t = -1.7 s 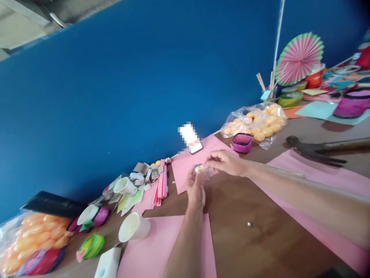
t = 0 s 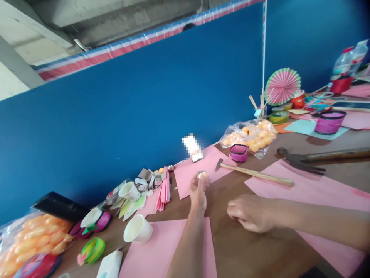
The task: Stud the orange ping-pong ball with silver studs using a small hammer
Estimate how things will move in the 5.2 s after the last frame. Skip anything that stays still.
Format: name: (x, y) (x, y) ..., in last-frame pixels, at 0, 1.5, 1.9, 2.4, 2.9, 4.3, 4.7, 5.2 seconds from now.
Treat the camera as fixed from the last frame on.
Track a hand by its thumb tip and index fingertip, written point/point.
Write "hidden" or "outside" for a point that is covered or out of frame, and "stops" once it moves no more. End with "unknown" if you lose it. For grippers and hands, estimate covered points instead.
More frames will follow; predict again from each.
right hand: (242, 216)/(239, 223) (210, 174)/(209, 174) (209, 174)/(209, 175) (208, 173)/(208, 175) (208, 174)/(208, 177) (208, 175)/(208, 178) stops

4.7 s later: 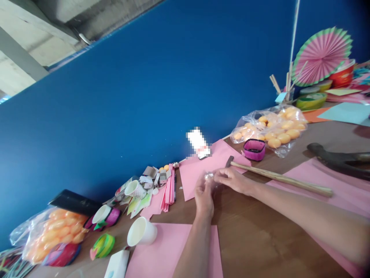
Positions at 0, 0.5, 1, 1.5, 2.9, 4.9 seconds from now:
small hammer with light wooden handle: (276, 176) (276, 176) (276, 176) (276, 176) (276, 176) (266, 173)
left hand: (210, 179)/(204, 170) (211, 179)/(205, 171) (210, 179)/(204, 170) (210, 179)/(205, 171) (211, 179)/(208, 171) (208, 178)/(213, 174)
right hand: (215, 179)/(214, 181) (215, 179)/(215, 182) (215, 179)/(215, 183) (214, 178)/(214, 180) (216, 176)/(217, 179) (268, 171)/(255, 165)

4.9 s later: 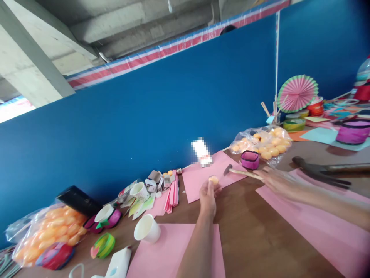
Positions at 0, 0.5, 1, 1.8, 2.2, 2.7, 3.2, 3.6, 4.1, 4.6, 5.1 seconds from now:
small hammer with light wooden handle: (260, 178) (251, 185) (250, 189) (248, 187) (245, 196) (247, 189) (247, 196) (252, 189) (254, 196) (256, 186) (253, 190)
left hand: (211, 181)/(214, 178) (214, 181)/(214, 177) (217, 184)/(213, 177) (209, 180)/(211, 179) (209, 180)/(212, 180) (208, 180)/(210, 180) (206, 180)/(208, 177) (206, 180)/(208, 176) (208, 180)/(207, 173) (210, 181)/(208, 174) (212, 182)/(210, 175)
right hand: (261, 176)/(251, 172) (257, 185)/(242, 176) (256, 186)/(240, 177) (258, 195)/(242, 180) (253, 194)/(238, 182) (253, 194)/(239, 181) (253, 196)/(241, 185) (253, 190)/(243, 179) (251, 191)/(242, 182) (260, 187)/(248, 176) (256, 190)/(245, 181)

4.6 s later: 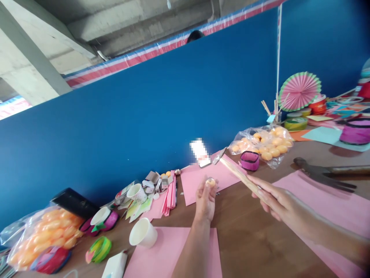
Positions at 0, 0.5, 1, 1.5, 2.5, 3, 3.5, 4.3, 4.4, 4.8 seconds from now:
orange ping-pong ball with silver studs: (210, 183) (211, 183) (191, 173) (203, 178) (180, 170) (165, 150) (202, 180) (212, 184) stops
small hammer with light wooden handle: (256, 190) (253, 194) (271, 214) (254, 190) (250, 242) hidden hidden (258, 193) (256, 194) (258, 188)
left hand: (208, 184)/(207, 176) (210, 184)/(209, 177) (186, 176)/(190, 171) (203, 181)/(199, 176) (178, 171)/(183, 168) (158, 152)/(166, 147) (204, 180)/(199, 175) (216, 186)/(209, 179) stops
right hand: (260, 190)/(248, 178) (256, 194)/(244, 183) (290, 224)/(269, 208) (266, 199)/(250, 183) (271, 249)/(249, 241) unknown

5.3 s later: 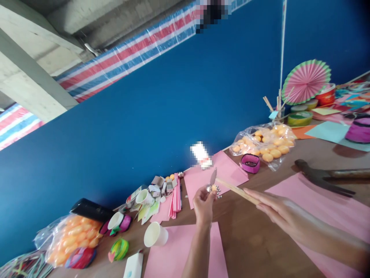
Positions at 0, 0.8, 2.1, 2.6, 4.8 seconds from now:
small hammer with light wooden handle: (253, 200) (255, 202) (256, 200) (256, 207) (260, 204)
left hand: (213, 190)/(210, 185) (214, 192)/(209, 186) (208, 195)/(206, 185) (210, 198)/(207, 184) (218, 196)/(212, 185)
right hand: (259, 206)/(243, 191) (262, 211)/(247, 190) (265, 211)/(249, 189) (267, 213)/(249, 193) (273, 216)/(255, 196)

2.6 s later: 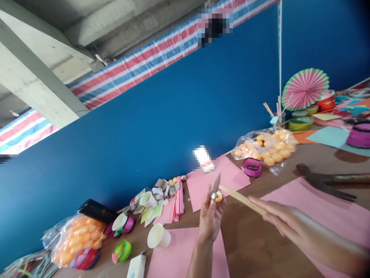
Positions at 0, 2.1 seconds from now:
left hand: (213, 200)/(209, 186) (221, 199)/(215, 188)

